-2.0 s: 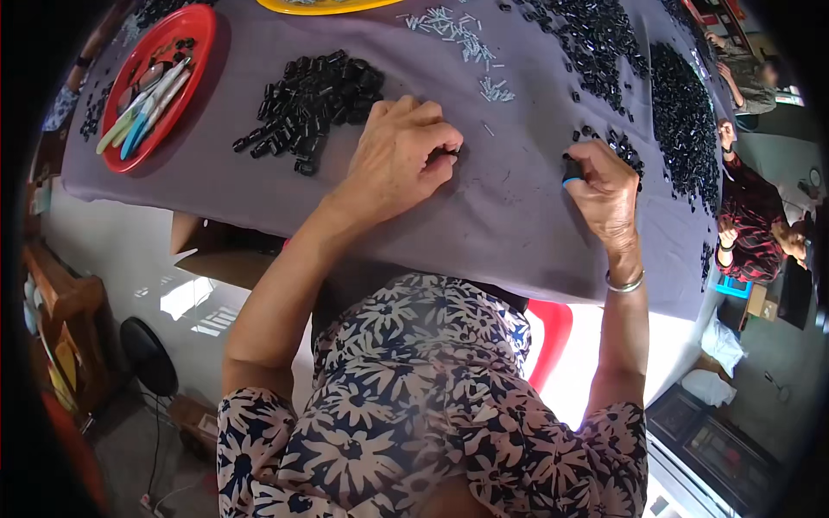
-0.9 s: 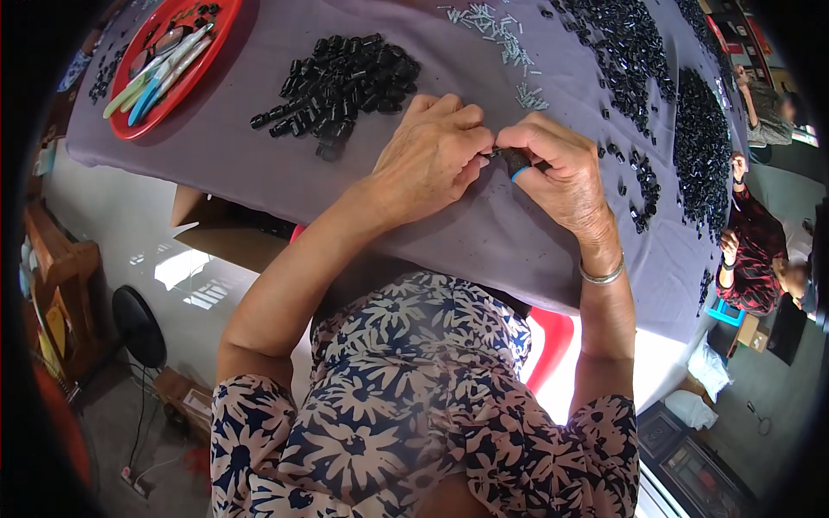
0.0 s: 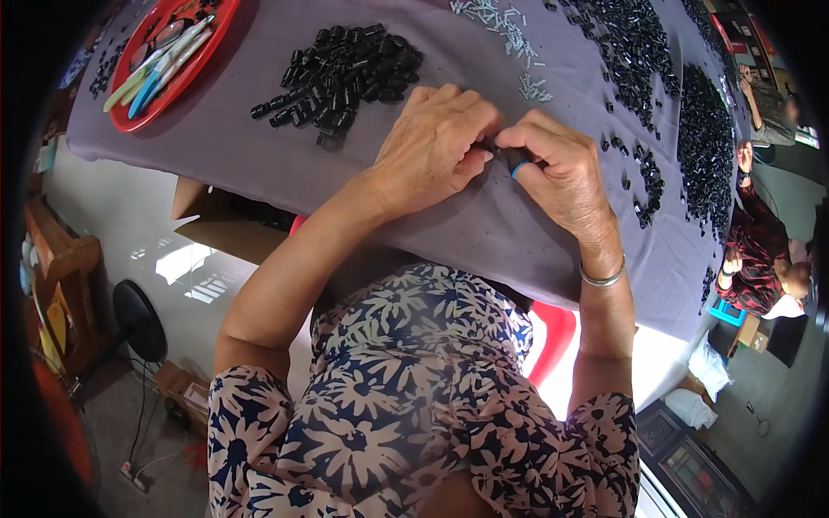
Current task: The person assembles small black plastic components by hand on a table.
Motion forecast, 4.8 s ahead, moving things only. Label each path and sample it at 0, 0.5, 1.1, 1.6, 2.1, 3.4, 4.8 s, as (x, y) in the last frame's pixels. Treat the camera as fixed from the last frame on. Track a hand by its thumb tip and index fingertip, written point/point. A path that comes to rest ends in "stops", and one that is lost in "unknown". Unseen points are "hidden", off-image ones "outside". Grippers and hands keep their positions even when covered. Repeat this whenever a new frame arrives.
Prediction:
small black plastic component: (487, 145) (476, 143) (475, 142) (433, 135) hidden hidden hidden
left hand: (476, 151)/(485, 140) (484, 158)/(508, 110) (467, 160)/(498, 110) (454, 135)/(470, 115) (402, 90)/(418, 65) (475, 147)/(480, 132) (480, 148)/(477, 140)
right hand: (529, 157)/(505, 136) (518, 161)/(497, 144) (489, 144)/(493, 159) (519, 173)/(504, 164) (607, 164)/(604, 143) (527, 124)/(519, 115) (512, 148)/(499, 130)

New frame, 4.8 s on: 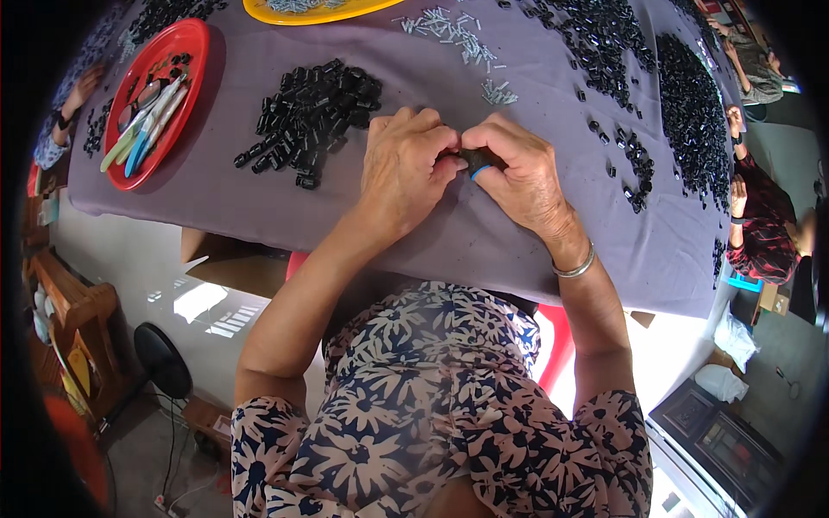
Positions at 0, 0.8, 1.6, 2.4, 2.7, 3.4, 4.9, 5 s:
left hand: (456, 162)/(451, 155) (440, 166)/(445, 155) (453, 165)/(456, 154) (458, 167)/(456, 160) (455, 164)/(459, 154) (460, 163)/(469, 127) (377, 125)/(390, 112) (376, 124)/(389, 108)
right hand: (486, 157)/(468, 141) (546, 176)/(529, 149) (603, 153)/(600, 137) (504, 166)/(475, 145) (499, 165)/(468, 154) (493, 165)/(467, 154) (558, 224)/(555, 211) (581, 223)/(583, 208)

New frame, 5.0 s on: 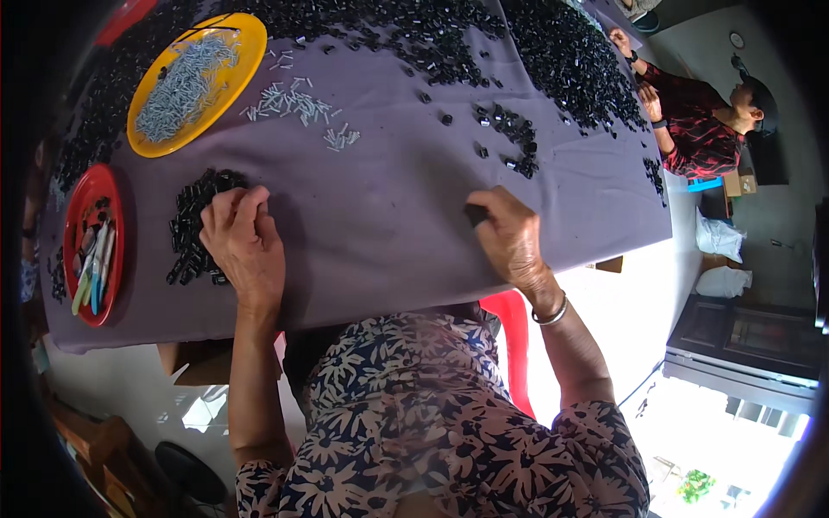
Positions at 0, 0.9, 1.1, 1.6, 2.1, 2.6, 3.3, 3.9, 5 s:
left hand: (259, 208)/(261, 192) (275, 206)/(272, 195) (274, 210)/(271, 199) (273, 208)/(270, 199) (271, 208)/(270, 201) (275, 210)/(272, 201) (289, 206)/(291, 198) (338, 235)/(326, 194) (320, 222)/(315, 207)
right hand: (477, 213)/(469, 200) (520, 152)/(508, 136) (544, 150)/(533, 136) (519, 137)/(500, 122) (475, 190)/(464, 142) (522, 209)/(507, 164) (490, 156)/(482, 152) (376, 220)/(332, 211) (407, 141)/(389, 131)

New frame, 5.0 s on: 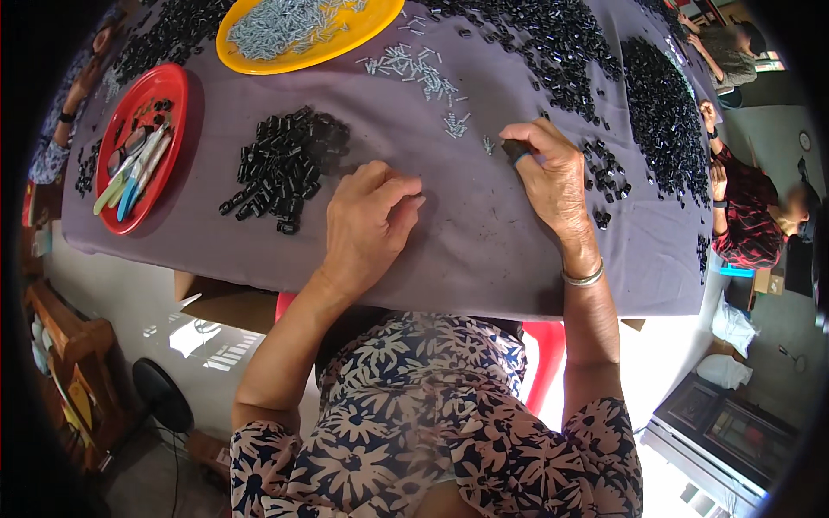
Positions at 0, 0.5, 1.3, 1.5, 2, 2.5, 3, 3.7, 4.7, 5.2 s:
right hand: (517, 151)/(505, 135) (473, 131)/(460, 121) (448, 181)/(431, 176) (446, 186)/(426, 177) (438, 195)/(417, 182) (601, 152)/(587, 133) (570, 149)/(559, 134) (464, 188)/(436, 173) (445, 183)/(423, 177) (436, 185)/(419, 188)

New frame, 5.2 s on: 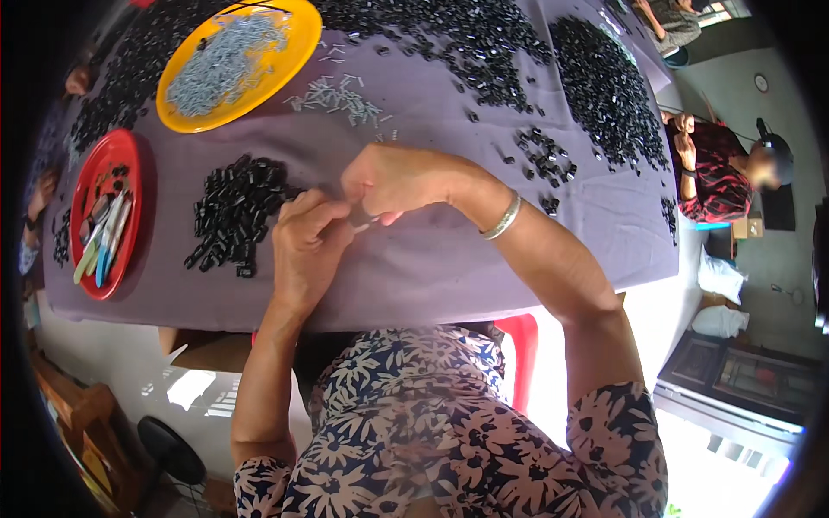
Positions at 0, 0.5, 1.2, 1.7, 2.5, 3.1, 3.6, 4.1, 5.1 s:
small black plastic component: hidden hidden hidden (377, 226) (369, 208) (371, 214) (372, 215) (373, 214) hidden
small grey metal pin: hidden hidden hidden hidden hidden hidden hidden (409, 140) (395, 204)
left hand: (350, 225)/(346, 210) (341, 220)/(339, 206) (351, 222)/(348, 198) (376, 239)/(374, 220) (367, 216)/(363, 201) (371, 222)/(365, 209) (372, 225)/(366, 211) (369, 226)/(367, 212) (390, 209)/(392, 196)
right hand: (376, 206)/(361, 211) (391, 208)/(376, 201) (474, 183)/(458, 167) (401, 237)/(385, 223) (422, 159)/(420, 155) (444, 155)/(431, 151) (433, 149)/(426, 150) (428, 142)/(417, 142) (383, 164)/(359, 170)

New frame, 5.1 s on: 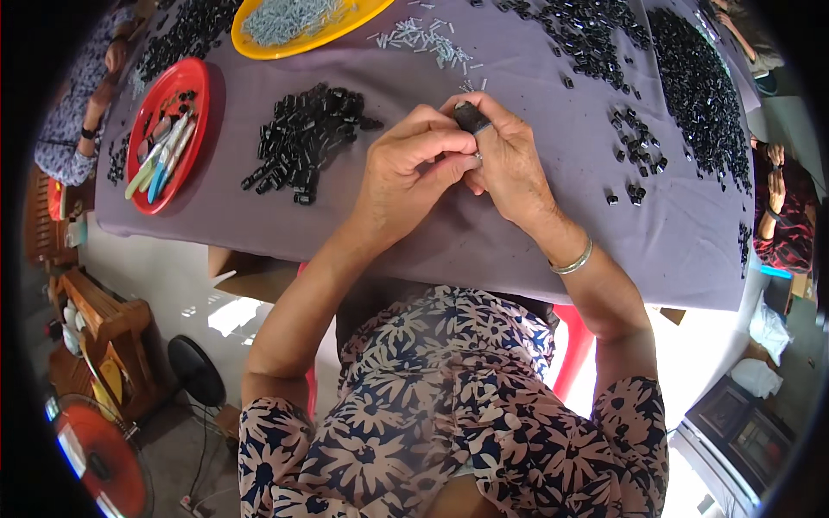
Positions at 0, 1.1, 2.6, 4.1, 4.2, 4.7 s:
small grey metal pin: (475, 155) (494, 99) (497, 98) (503, 96) (502, 97) (501, 86)
left hand: (470, 160)/(473, 145) (481, 102)/(488, 93) (489, 106)/(495, 89) (490, 103)/(494, 90) (488, 103)/(495, 89) (498, 87)/(503, 59)
right hand: (469, 112)/(442, 116) (508, 87)/(488, 108) (515, 97)/(508, 96) (514, 93)/(506, 99) (515, 94)/(507, 100) (513, 98)/(510, 93)

